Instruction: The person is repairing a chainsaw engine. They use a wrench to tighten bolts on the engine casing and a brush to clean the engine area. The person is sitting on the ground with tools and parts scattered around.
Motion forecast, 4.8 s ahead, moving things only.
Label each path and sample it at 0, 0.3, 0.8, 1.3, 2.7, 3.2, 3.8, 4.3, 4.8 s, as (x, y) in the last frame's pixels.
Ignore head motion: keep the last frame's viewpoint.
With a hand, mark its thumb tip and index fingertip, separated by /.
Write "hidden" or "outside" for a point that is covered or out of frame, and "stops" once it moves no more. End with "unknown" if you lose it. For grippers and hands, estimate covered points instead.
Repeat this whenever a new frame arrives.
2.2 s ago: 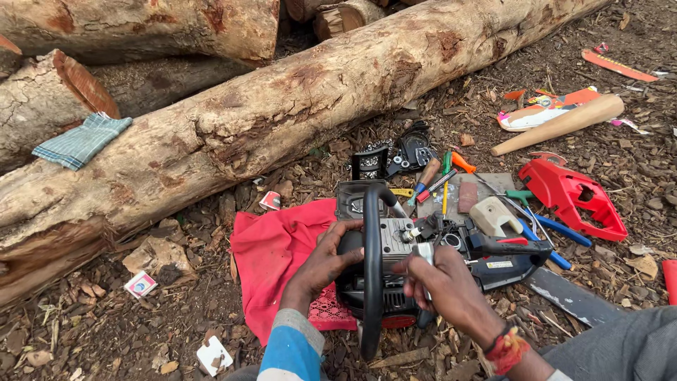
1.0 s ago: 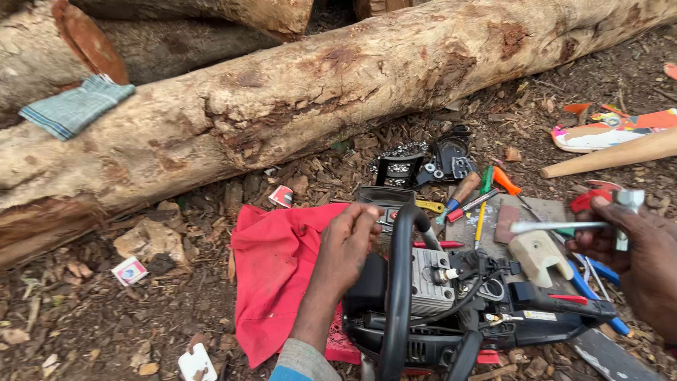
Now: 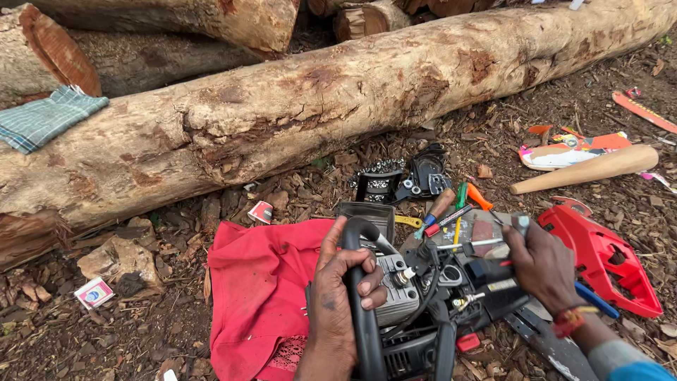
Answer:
black chainsaw engine body: (418, 302) (404, 282) (401, 276) (398, 277) (398, 279) (397, 285) (410, 269) (415, 265) (413, 263)
metal T-shaped socket wrench: (510, 233) (462, 194) (498, 176) (484, 237) (371, 219) (426, 245) (475, 251) (453, 217) (404, 206)
left hand: (356, 256)/(343, 219) (365, 254)/(330, 224) (353, 259)/(344, 250) (367, 266)/(349, 252) (333, 282)/(333, 250) (354, 257)/(341, 267) (375, 244)/(367, 247) (374, 236)/(373, 237) (377, 233)/(383, 226)
right hand: (507, 230)/(515, 241) (463, 195)/(472, 201) (495, 177)/(494, 183) (483, 229)/(474, 234) (378, 220)/(378, 267) (423, 253)/(435, 276) (480, 254)/(476, 256) (465, 227)/(478, 233) (400, 226)/(430, 229)

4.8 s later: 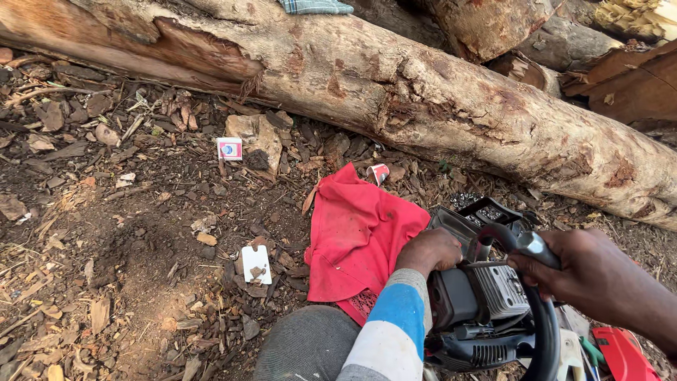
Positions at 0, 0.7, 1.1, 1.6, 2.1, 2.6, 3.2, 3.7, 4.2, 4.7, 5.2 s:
black chainsaw engine body: (492, 302) (497, 304) (495, 305) (494, 305) (490, 302) (490, 305) (492, 304) (496, 305) (505, 310) stops
metal T-shaped socket wrench: (529, 252) (548, 283) (534, 252) (547, 299) (527, 286) (549, 341) (529, 326) (551, 328) (553, 351) (552, 361) outside
left hand: (457, 257)/(460, 254) (474, 265)/(465, 260) (471, 264)/(462, 261) (471, 267)/(463, 262) (471, 265)/(461, 265) (465, 268)/(463, 263) (481, 276)/(461, 262) (484, 280)/(466, 263) (489, 283)/(473, 259) stops
right hand: (515, 265)/(541, 284) (538, 290)/(542, 298) (517, 263)/(546, 289) (537, 308)/(563, 336) (517, 288)/(538, 322) (541, 350)/(544, 358) (521, 337)/(530, 355) (530, 328)/(521, 315) (538, 345)/(526, 337) (546, 364)/(534, 346) outside/(517, 368)

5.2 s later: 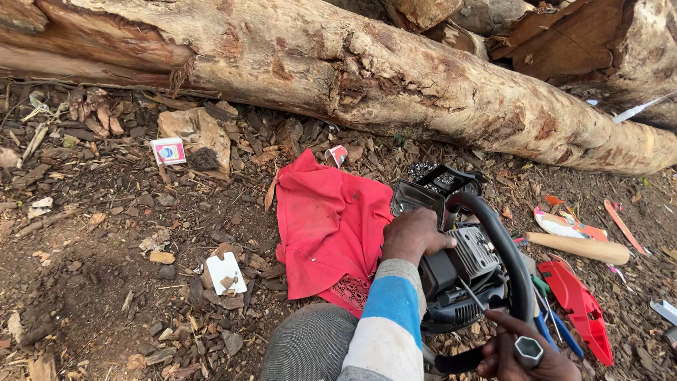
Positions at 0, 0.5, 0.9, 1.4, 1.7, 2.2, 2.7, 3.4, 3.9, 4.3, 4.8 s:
black chainsaw engine body: (469, 267) (465, 268) (464, 267) (464, 269) (462, 268) (463, 267) (461, 267) (462, 272) (459, 259) (468, 266) (444, 266)
metal T-shaped socket wrench: (508, 333) (518, 330) (535, 334) (568, 274) (503, 248) (492, 239) (508, 259) (569, 226) (572, 247) (574, 261) (576, 277)
left hand: (454, 246)/(434, 227) (449, 245)/(440, 225) (450, 247)/(434, 233) (447, 240)/(429, 235) (432, 231)/(431, 227) (428, 236)/(436, 228) (436, 237)/(433, 230) (424, 245)/(416, 238) (401, 275)/(398, 265) (375, 273)/(373, 260) (375, 247)/(376, 247)
right hand: (498, 329)/(486, 315) (495, 331)/(484, 315) (495, 323)/(488, 310) (529, 274)/(513, 267) (513, 264)/(469, 237) (529, 246)/(489, 236) (520, 269)/(501, 257) (560, 245)/(545, 239) unknown

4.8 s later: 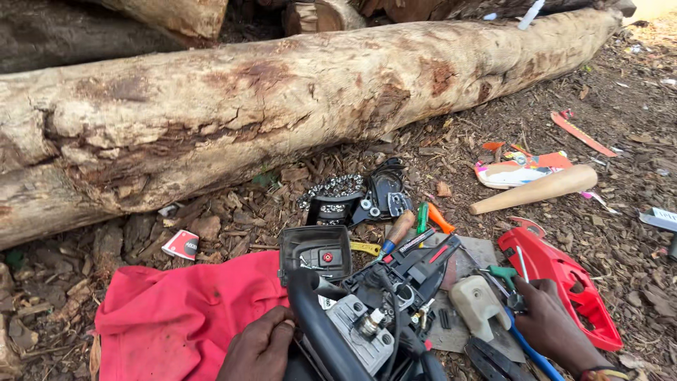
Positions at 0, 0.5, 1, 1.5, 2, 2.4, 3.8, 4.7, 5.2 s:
black chainsaw engine body: (365, 323) (358, 328) (364, 330) (364, 330) (362, 339) (371, 320) outside (238, 368) (238, 368)
metal T-shaped socket wrench: (518, 286) (518, 336) stops
left hand: (287, 322)/(296, 315) (266, 305)/(282, 310) (235, 275)/(257, 283) (287, 258)/(303, 269) (298, 249)/(326, 255) (328, 242)/(337, 262) (268, 325)/(252, 337) (395, 372)/(385, 364) (386, 376)/(378, 364)
right hand: (520, 317)/(519, 279) (543, 310)/(539, 305) (524, 291)/(523, 286) (477, 286)/(479, 284) (417, 361)/(411, 334) unknown

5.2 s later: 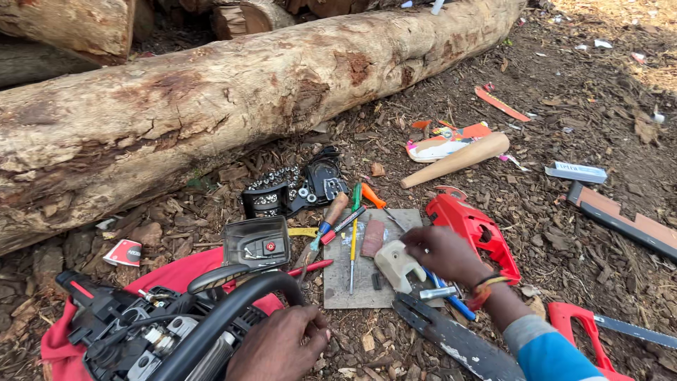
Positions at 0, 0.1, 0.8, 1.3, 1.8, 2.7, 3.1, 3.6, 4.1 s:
black chainsaw engine body: (164, 339) (164, 339) (164, 339) (164, 339) (164, 339) (168, 358) (177, 356) (179, 357) (173, 359)
red plastic chainsaw cover: (474, 233) (474, 233) (517, 204) (490, 220) (463, 236) stops
red-handled paintbrush: (301, 271) (301, 271) (301, 271) (301, 271) (301, 271) (310, 268) (353, 232) (348, 256) (268, 331)
left hand: (322, 337)/(318, 329) (321, 336)/(317, 329) (325, 329)/(319, 327) (330, 324)/(324, 318) (316, 274)/(330, 275) (265, 285)/(262, 275) (271, 285)/(267, 268) (260, 315)/(233, 313) (259, 295)/(249, 291)
right hand: (412, 254)/(408, 245) (444, 234)/(448, 228) (496, 241)/(509, 249) (479, 255)/(498, 250) (440, 232)/(452, 208) (340, 265)/(333, 248) (399, 193)/(400, 187) (367, 242)/(364, 238) (312, 274)/(309, 275)

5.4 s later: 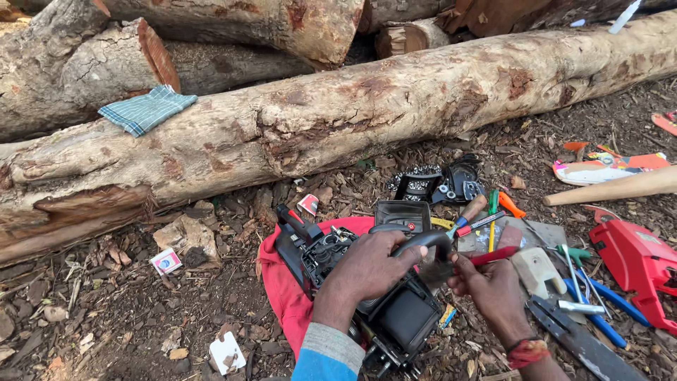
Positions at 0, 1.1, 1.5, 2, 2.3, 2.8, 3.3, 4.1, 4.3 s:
black chainsaw engine body: (360, 280) (354, 282) (354, 285) (361, 273) (361, 272) (360, 270) (362, 275) (332, 301) (328, 300)
red-handled paintbrush: (465, 264) (467, 287) (454, 305) (376, 377) (399, 349) outside (514, 342) (474, 239) (520, 268)
left hand: (422, 251)/(408, 253) (422, 257)/(403, 251) (426, 255)/(408, 250) (425, 250)/(411, 234) (426, 249)/(410, 241) (428, 251)/(413, 245) (427, 258)/(410, 262) (411, 209)/(403, 221) (403, 214)/(403, 225)
right hand: (459, 260)/(451, 265) (452, 292)/(444, 278) (444, 298)/(439, 283) (380, 348)/(379, 333) (394, 348)/(394, 335) (393, 361)/(385, 330) (495, 332)/(495, 327) (463, 257)/(474, 238) (535, 255)/(508, 257)

